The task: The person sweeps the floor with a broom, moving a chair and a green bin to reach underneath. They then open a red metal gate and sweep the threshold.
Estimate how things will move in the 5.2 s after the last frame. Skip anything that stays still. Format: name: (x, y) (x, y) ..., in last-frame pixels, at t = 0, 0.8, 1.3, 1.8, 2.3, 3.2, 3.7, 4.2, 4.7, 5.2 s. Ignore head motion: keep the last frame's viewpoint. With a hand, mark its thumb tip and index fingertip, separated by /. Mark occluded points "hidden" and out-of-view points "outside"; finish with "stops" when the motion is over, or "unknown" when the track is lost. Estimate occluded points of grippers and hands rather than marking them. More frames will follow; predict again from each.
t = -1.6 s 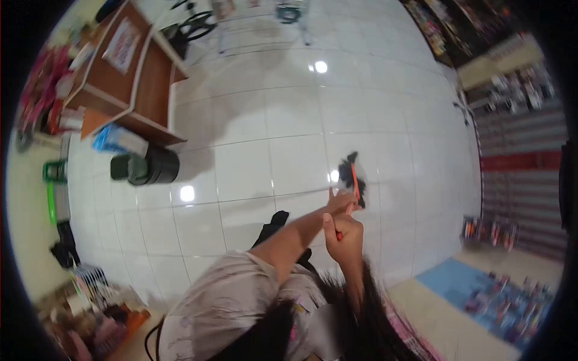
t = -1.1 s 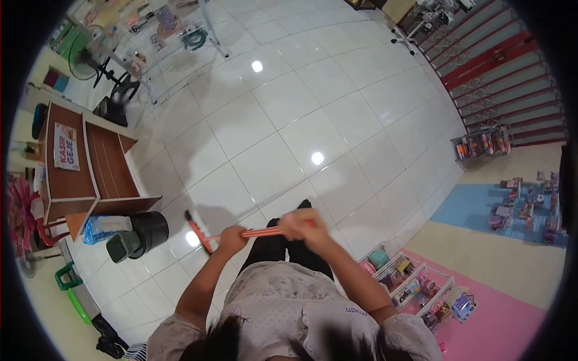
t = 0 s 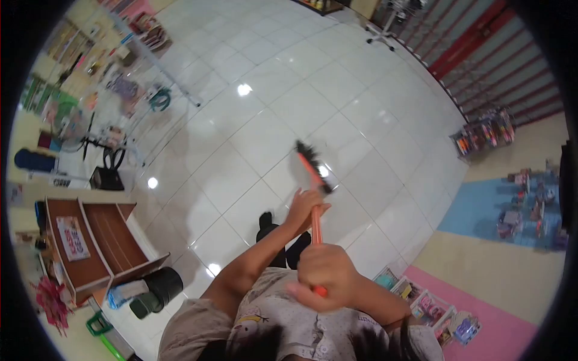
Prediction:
orange broom with black bristles: (316, 209) (288, 119) (360, 112) (379, 130) (411, 116) (386, 51) (327, 52) (385, 34) (434, 42) (428, 76)
left hand: (329, 204)/(318, 207) (305, 150)/(298, 154) (364, 135)/(360, 134) (374, 161)/(370, 159) (399, 134)/(388, 133) (387, 72)/(381, 73) (319, 75)/(314, 79) (382, 57)/(378, 58) (430, 70)/(425, 68) (413, 98)/(409, 97)
right hand: (291, 288)/(313, 288) (302, 106)/(303, 130) (369, 100)/(373, 121) (377, 132)/(377, 142) (471, 121)/(462, 132) (394, 27)/(398, 36) (361, 26)/(363, 32) (398, 11)/(401, 17) (446, 16)/(449, 24) (450, 56)/(443, 56)

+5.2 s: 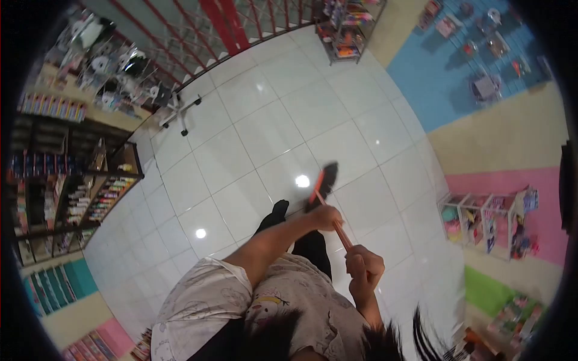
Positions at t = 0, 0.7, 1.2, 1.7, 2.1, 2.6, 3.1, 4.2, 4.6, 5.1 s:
orange broom with black bristles: (336, 226) (370, 220) (337, 187) (439, 246) (439, 245) (397, 161) (487, 193) (437, 100) (472, 78) (422, 73)
left hand: (341, 226)/(336, 225) (376, 230)/(366, 227) (325, 194)/(324, 191) (417, 248)/(411, 242) (419, 250)/(419, 241) (372, 162)/(368, 158) (471, 205)/(469, 201) (421, 111)/(414, 111) (461, 90)/(455, 88) (404, 90)/(399, 90)
right hand: (356, 254)/(352, 269) (424, 260)/(398, 269) (381, 212)/(367, 230) (492, 304)/(474, 307) (462, 257)/(447, 264) (442, 186)/(432, 197) (515, 197)/(507, 203) (481, 105)/(477, 112) (494, 71)/(494, 81) (451, 56)/(456, 67)

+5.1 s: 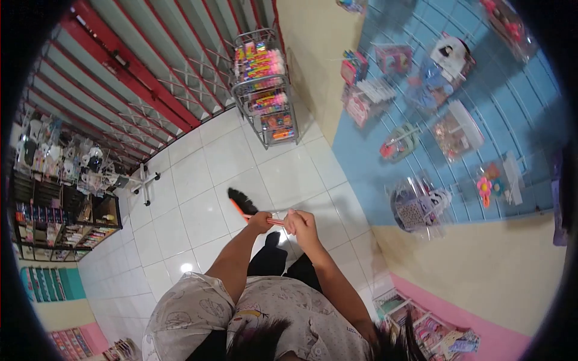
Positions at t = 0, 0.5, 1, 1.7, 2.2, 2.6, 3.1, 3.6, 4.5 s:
orange broom with black bristles: (270, 220) (314, 174) (238, 150) (177, 125) (161, 139) (139, 163) (134, 206) (105, 181) (129, 156)
left hand: (274, 224)/(269, 223) (326, 184)/(319, 183) (258, 163)/(257, 163) (207, 128)/(206, 130) (183, 142)/(181, 148) (160, 168)/(161, 174) (155, 207)/(155, 212) (127, 172)/(127, 178) (150, 154)/(151, 155)
right hand: (291, 209)/(296, 229) (376, 145)/(362, 176) (250, 109)/(250, 131) (147, 98)/(156, 106) (151, 111)/(159, 117) (123, 119)/(130, 123) (108, 189)/(116, 188) (78, 173)/(86, 172) (106, 136)/(111, 141)

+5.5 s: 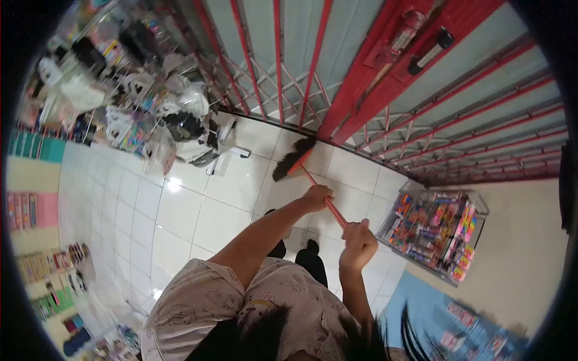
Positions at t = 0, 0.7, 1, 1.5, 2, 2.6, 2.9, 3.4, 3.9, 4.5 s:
orange broom with black bristles: (326, 200) (356, 265) (357, 245) (359, 252) (367, 254) (346, 224) (351, 179) (353, 132) (353, 122) (350, 116)
red folding metal gate panel: (461, 108) (461, 108) (461, 108) (461, 108) (461, 108) (461, 108) (461, 108) (470, 101) (478, 103) (470, 99)
left hand: (333, 201)/(327, 199) (350, 265)/(348, 261) (355, 244)/(350, 240) (355, 251)/(350, 247) (364, 259)/(353, 254) (355, 228)/(341, 221) (355, 191)/(360, 186) (357, 142)/(356, 143) (355, 126)/(354, 129) (352, 131)/(351, 134)
right hand: (367, 222)/(352, 242) (429, 282)/(406, 293) (394, 288)/(371, 295) (413, 279)/(388, 291) (423, 298)/(392, 301) (459, 185)/(443, 188) (462, 64)/(466, 67) (437, 33)/(452, 41) (436, 37)/(453, 47) (445, 43)/(462, 54)

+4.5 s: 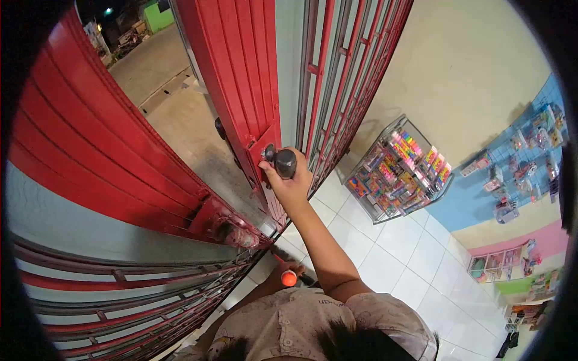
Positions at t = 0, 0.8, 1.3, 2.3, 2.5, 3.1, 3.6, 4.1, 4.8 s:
orange broom with black bristles: (287, 273) (300, 269) (302, 261) (310, 284) (351, 296) (376, 290) (312, 253) (369, 271) (311, 254)
red folding metal gate panel: (307, 108) (330, 84) (345, 72) (342, 131) stops
left hand: (303, 279)/(304, 278) (306, 271)/(306, 270) (305, 263)/(306, 262) (320, 283)/(308, 284) (352, 300)/(344, 297) (372, 296)/(365, 291) (310, 252)/(304, 249) (376, 274)/(363, 273) (310, 251)/(305, 252)
right hand: (260, 167)/(283, 150) (289, 135)/(306, 126) (316, 109)/(330, 106) (383, 224)/(350, 206) (422, 329)/(400, 326) (382, 309)/(389, 315) (339, 269)/(337, 280) (449, 294)/(431, 309) (335, 275)/(332, 286)

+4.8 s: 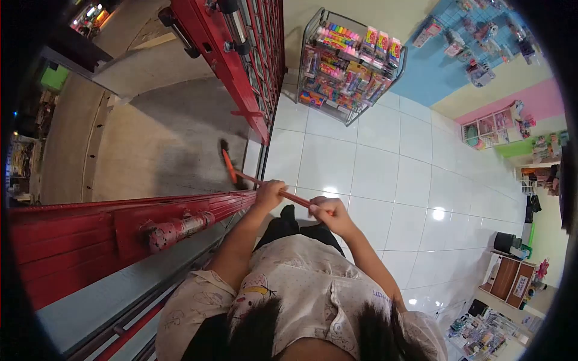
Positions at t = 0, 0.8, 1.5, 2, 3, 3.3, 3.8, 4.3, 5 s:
orange broom with black bristles: (283, 193) (355, 179) (304, 173) (334, 175) (357, 188) (329, 189) (267, 187) (365, 188) (281, 191)
left hand: (285, 188)/(281, 191) (368, 182)/(355, 184) (313, 171)/(306, 174) (350, 178)/(337, 181) (371, 189)/(358, 189) (340, 190)/(332, 190) (274, 184)/(266, 186) (378, 188)/(365, 189) (288, 186)/(280, 188)
right hand: (313, 207)/(318, 220) (365, 191)/(369, 210) (385, 155)/(375, 174) (332, 179)/(343, 198) (453, 190)/(439, 218) (351, 187)/(351, 211) (299, 190)/(297, 207) (439, 193)/(423, 220) (307, 195)/(311, 213)

